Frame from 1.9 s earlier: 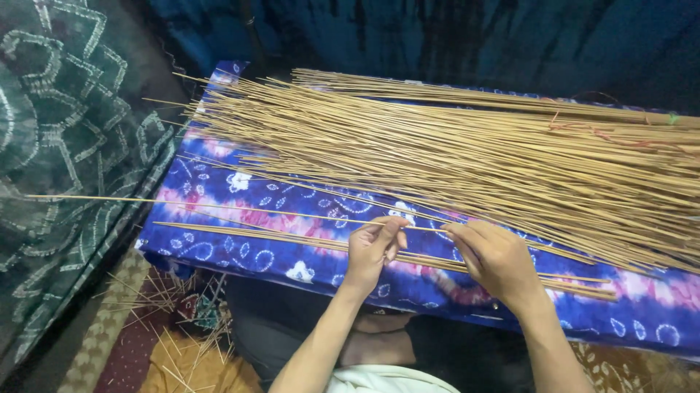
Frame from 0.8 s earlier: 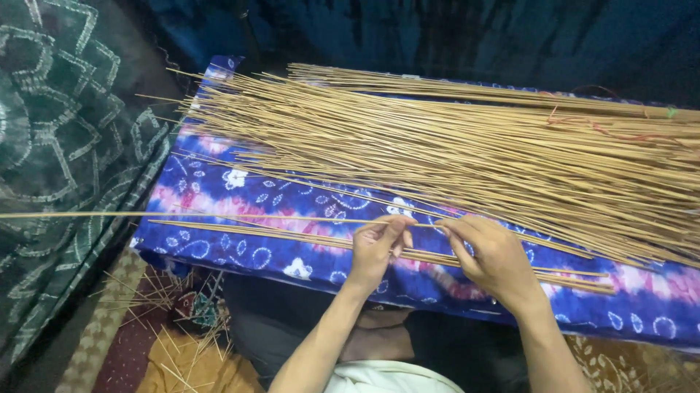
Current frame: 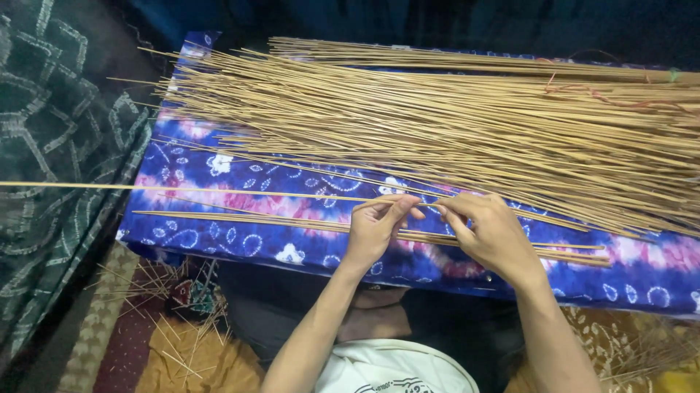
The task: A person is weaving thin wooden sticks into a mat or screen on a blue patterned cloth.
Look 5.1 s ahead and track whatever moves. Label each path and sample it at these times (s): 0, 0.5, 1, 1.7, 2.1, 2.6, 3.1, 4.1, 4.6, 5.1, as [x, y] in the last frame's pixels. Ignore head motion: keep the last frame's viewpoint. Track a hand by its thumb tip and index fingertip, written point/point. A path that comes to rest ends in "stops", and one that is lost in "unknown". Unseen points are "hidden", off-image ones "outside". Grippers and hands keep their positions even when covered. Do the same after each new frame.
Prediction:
single thin wooden stick: [241, 192] [242, 189] [242, 186] [246, 186] [247, 188] [254, 165] [263, 185] [276, 177] [286, 183] [302, 175]
left hand: [412, 200]/[418, 198] [407, 197]/[416, 200] [401, 193]/[412, 197] [404, 195]/[416, 199] [399, 194]/[411, 197] [419, 204]/[428, 185] [416, 206]/[420, 205] [423, 213]/[402, 209] [420, 202]/[420, 205] [432, 205]/[436, 204]
right hand: [445, 212]/[435, 208] [447, 212]/[433, 208] [454, 212]/[441, 207] [450, 213]/[437, 206] [449, 213]/[437, 206] [449, 213]/[436, 209] [462, 215]/[449, 211] [470, 218]/[464, 223] [477, 202]/[469, 209] [459, 211]/[451, 209]

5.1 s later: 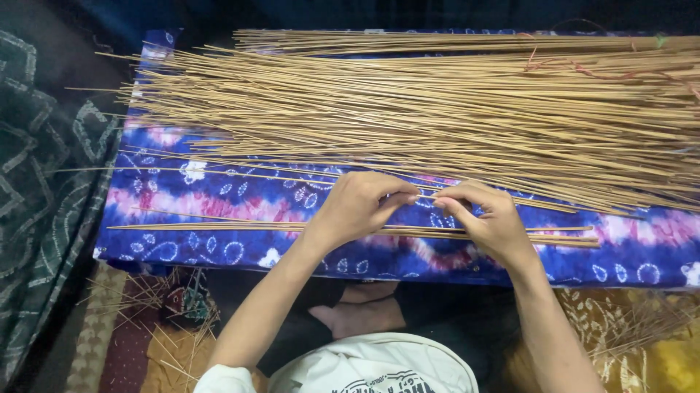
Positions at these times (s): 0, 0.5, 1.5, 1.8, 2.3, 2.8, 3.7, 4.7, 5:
single thin wooden stick: [273, 178] [274, 183] [269, 182] [267, 180] [271, 181] [273, 184] [272, 183] [251, 192] [248, 186]
left hand: [410, 197]/[415, 197] [413, 200]/[406, 194] [414, 201]/[398, 199] [412, 196]/[389, 192] [412, 197]/[389, 194] [412, 199]/[386, 196] [405, 199]/[392, 196] [395, 197]/[397, 197] [387, 192]/[387, 191]
right hand: [440, 201]/[432, 200] [441, 201]/[431, 197] [434, 202]/[424, 196] [434, 196]/[420, 190] [433, 196]/[419, 191] [432, 196]/[416, 189] [434, 196]/[419, 191] [438, 198]/[428, 194] [455, 198]/[436, 189]

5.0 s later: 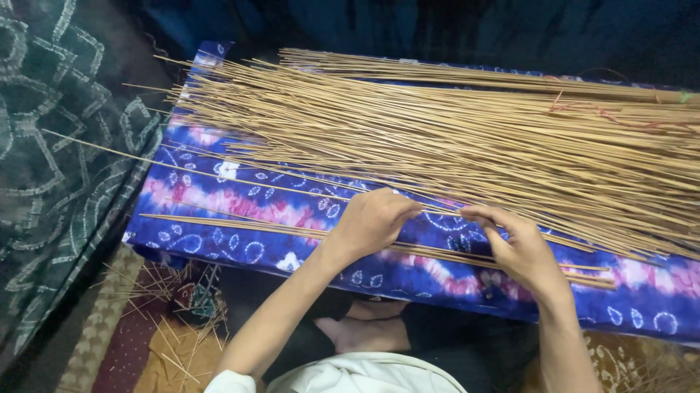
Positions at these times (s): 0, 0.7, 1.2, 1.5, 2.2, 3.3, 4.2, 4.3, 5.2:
single thin wooden stick: [284, 189] [308, 198] [300, 216] [316, 206] [325, 200] [357, 215] [408, 216] [410, 221] [365, 203]
left hand: [415, 212]/[415, 210] [405, 211]/[408, 209] [417, 228]/[424, 225] [417, 223]/[420, 221] [399, 213]/[401, 210] [405, 220]/[408, 217] [388, 214]/[392, 212] [401, 221]/[405, 220] [362, 199]/[373, 196]
right hand: [480, 225]/[462, 214] [475, 223]/[469, 215] [445, 232]/[436, 226] [441, 232]/[434, 227] [450, 225]/[445, 220] [436, 229]/[431, 225] [440, 224]/[434, 222] [428, 225]/[422, 223] [426, 219]/[417, 211]

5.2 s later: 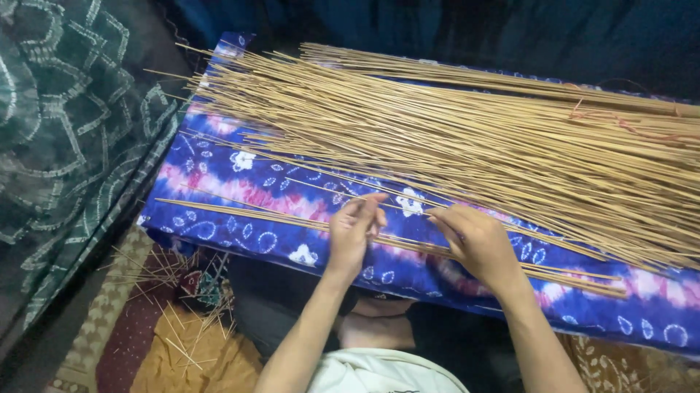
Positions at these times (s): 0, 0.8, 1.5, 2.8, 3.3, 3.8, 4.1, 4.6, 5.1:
single thin wooden stick: [377, 203] [308, 205] [284, 205] [308, 195] [317, 194] [329, 220] [360, 233] hidden hidden
small bundle of wooden sticks: [388, 241] [388, 241] [388, 241] [388, 241] [388, 241] [388, 241] [388, 241] [386, 240] [377, 252]
left hand: [375, 199]/[385, 196] [385, 211]/[396, 211] [408, 217]/[419, 219] [398, 218]/[413, 209] [406, 218]/[419, 210] [433, 239]/[437, 232] [448, 251]/[452, 250] [451, 257]/[452, 251] [446, 262]/[445, 252]
right hand: [437, 221]/[428, 214] [438, 225]/[431, 219] [442, 229]/[435, 223] [468, 235]/[462, 231] [474, 232]/[471, 229] [505, 252]/[503, 248] [510, 264]/[509, 253] [487, 271]/[486, 262] [482, 271]/[485, 261]

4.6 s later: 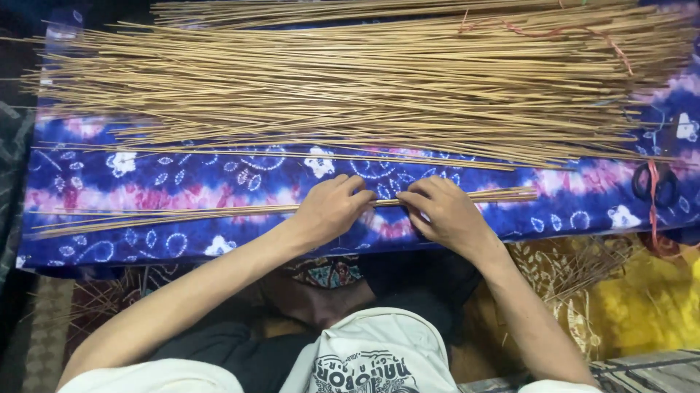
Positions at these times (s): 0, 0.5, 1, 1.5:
small bundle of wooden sticks: [293, 209] [290, 222] [296, 213] [303, 201]
left hand: [370, 204]/[370, 197] [369, 210]/[365, 201] [377, 203]/[368, 200] [399, 199]/[382, 194]
right hand: [407, 208]/[403, 200] [403, 209]/[404, 199] [411, 206]/[407, 192] [411, 197]/[429, 189]

